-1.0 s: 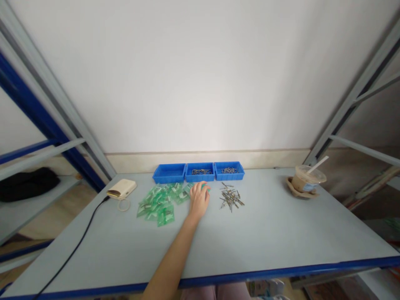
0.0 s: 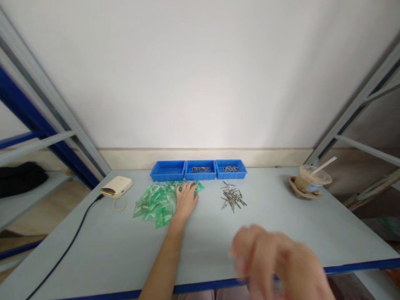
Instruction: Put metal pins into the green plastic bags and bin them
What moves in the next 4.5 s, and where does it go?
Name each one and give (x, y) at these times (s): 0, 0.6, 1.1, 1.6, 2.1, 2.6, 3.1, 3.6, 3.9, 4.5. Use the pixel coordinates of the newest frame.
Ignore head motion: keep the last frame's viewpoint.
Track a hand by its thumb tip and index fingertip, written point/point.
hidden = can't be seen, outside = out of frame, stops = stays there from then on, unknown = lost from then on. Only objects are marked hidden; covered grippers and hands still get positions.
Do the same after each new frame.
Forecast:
small white tube: hidden hidden (209, 188) (209, 188) (210, 188) (179, 175) (194, 182) (208, 188) stops
metal pin: hidden hidden hidden hidden hidden (201, 193) (208, 190) (211, 186) stops
left hand: (197, 193)/(200, 185) (208, 189)/(212, 186) (208, 188)/(208, 190) (207, 187)/(209, 192) (209, 187)/(210, 193) (178, 176)/(187, 185) (206, 186)/(205, 187) (208, 188)/(209, 190) (209, 188)/(209, 190) (208, 187)/(208, 193)

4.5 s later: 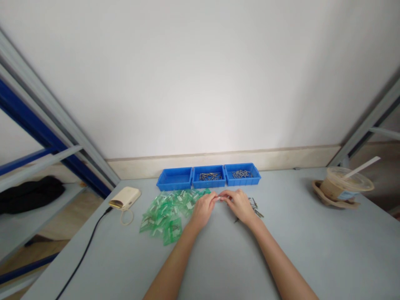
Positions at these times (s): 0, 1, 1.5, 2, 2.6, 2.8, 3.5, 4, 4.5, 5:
small white tube: (217, 198) (214, 194) (221, 200) (221, 199) (220, 198) (221, 199) (205, 188) (215, 198) (221, 199) (224, 200)
metal pin: hidden (253, 203) (224, 200) (224, 199) (224, 197) (225, 199) hidden hidden hidden hidden
metal pin: hidden hidden (279, 213) (279, 213) (279, 213) (279, 213) (279, 213) (282, 212) (225, 200) (226, 197)
left hand: (217, 197)/(218, 204) (214, 194)/(213, 208) (219, 201)/(222, 198) (220, 200)/(221, 201) (219, 199)/(221, 203) (220, 200)/(221, 204) (206, 189)/(209, 202) (217, 196)/(216, 209) (222, 202)/(223, 199) (223, 201)/(224, 207)
right hand: (221, 198)/(219, 197) (253, 203)/(255, 205) (226, 199)/(226, 200) (227, 198)/(226, 201) (226, 200)/(224, 198) (227, 198)/(227, 201) (225, 163)/(225, 170) (277, 208)/(279, 211) (223, 197)/(224, 198) (226, 194)/(226, 194)

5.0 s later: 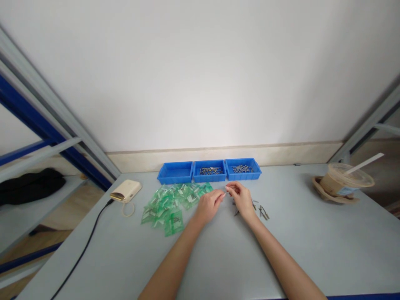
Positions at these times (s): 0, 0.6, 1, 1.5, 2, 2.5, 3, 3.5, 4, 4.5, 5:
small white tube: (224, 194) (221, 192) (223, 194) (223, 195) (223, 195) (211, 184) (220, 189) (220, 189) (224, 193) stops
metal pin: (227, 191) (230, 193) (226, 192) (224, 194) (223, 195) (211, 174) hidden hidden hidden hidden hidden
metal pin: hidden hidden hidden hidden hidden hidden hidden (246, 191) (229, 193) (227, 193) (226, 194)
left hand: (223, 195)/(224, 201) (220, 193)/(222, 199) (222, 195)/(224, 200) (223, 195)/(224, 198) (222, 194)/(223, 201) (210, 184)/(213, 202) (219, 189)/(217, 204) (220, 191)/(220, 191) (222, 197)/(223, 196) (222, 197)/(224, 196) (221, 196)/(222, 200)
right hand: (226, 188)/(226, 188) (229, 190)/(227, 195) (228, 191)/(227, 195) (228, 193)/(229, 201) (227, 195)/(227, 197) (217, 170)/(220, 182) (257, 204)/(256, 200) (246, 192)/(245, 194) (232, 192)/(232, 195) (230, 193)/(228, 196) (227, 196)/(227, 197)

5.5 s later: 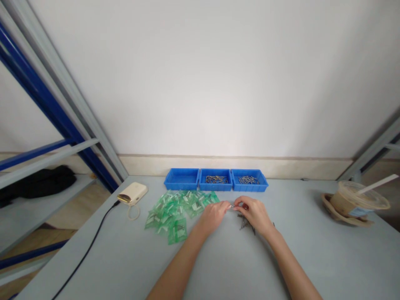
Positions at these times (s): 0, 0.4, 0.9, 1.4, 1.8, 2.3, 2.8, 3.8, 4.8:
small white tube: (229, 206) (229, 204) (217, 193) (226, 199) (229, 205) (230, 205) (227, 204) (212, 191) (223, 201)
metal pin: (233, 206) (233, 205) (239, 174) hidden hidden hidden hidden hidden hidden
metal pin: hidden hidden hidden (250, 205) (233, 205) (233, 205) (231, 204) hidden hidden
left hand: (226, 208)/(228, 211) (228, 205)/(227, 213) (217, 193)/(219, 207) (225, 201)/(224, 211) (228, 206)/(228, 207) (228, 207)/(228, 208) (225, 204)/(224, 208) (213, 192)/(215, 205) (227, 203)/(227, 196)
right hand: (235, 207)/(234, 206) (235, 207)/(232, 207) (239, 176)/(239, 177) (252, 205)/(250, 206) (234, 204)/(233, 206) (234, 205)/(234, 207) (232, 205)/(231, 209) (252, 193)/(251, 195) (258, 206)/(258, 207)

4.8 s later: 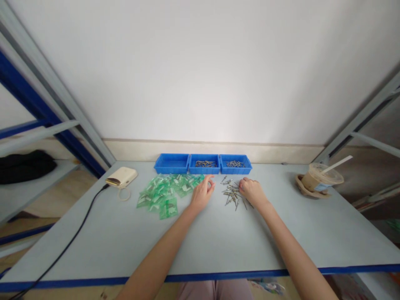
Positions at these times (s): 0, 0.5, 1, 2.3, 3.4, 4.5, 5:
small white tube: (210, 183) (215, 187) (216, 187) (217, 187) (217, 187) (208, 178) (210, 181)
left hand: (214, 184)/(215, 179) (214, 186)/(215, 183) (215, 188)/(215, 189) (215, 188)/(213, 190) (216, 188)/(214, 189) (207, 179)/(209, 191) (209, 181)/(209, 191)
right hand: (242, 186)/(242, 187) (220, 187)/(218, 187) (220, 188)/(219, 190) (221, 184)/(220, 188) (221, 186)/(219, 187) (242, 195)/(246, 194) (246, 192)/(244, 192)

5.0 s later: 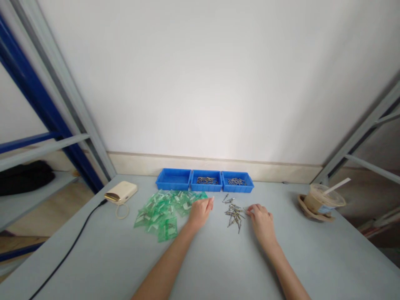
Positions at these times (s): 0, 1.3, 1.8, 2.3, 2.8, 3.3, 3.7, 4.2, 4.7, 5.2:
small white tube: (212, 198) (219, 204) (217, 205) (219, 204) (217, 204) (207, 193) (215, 201) (217, 204) (217, 203) (219, 206)
metal pin: (246, 211) (222, 204) (220, 204) (222, 204) (221, 202) (213, 173) hidden hidden hidden hidden
metal pin: hidden hidden hidden hidden hidden hidden hidden (242, 204) (220, 202) (223, 202)
left hand: (212, 198)/(211, 210) (218, 205)/(217, 206) (218, 206)/(217, 208) (218, 206)/(217, 208) (217, 205)/(216, 206) (207, 194)/(209, 204) (215, 201)/(212, 211) (218, 206)/(217, 200) (216, 204)/(215, 206) (218, 207)/(218, 205)
right hand: (249, 211)/(247, 212) (224, 204)/(222, 206) (223, 205)/(220, 204) (222, 203)/(221, 205) (221, 204)/(220, 201) (214, 175)/(215, 180) (246, 216)/(246, 214) (241, 205)/(239, 204) (220, 204)/(220, 202) (225, 201)/(222, 200)

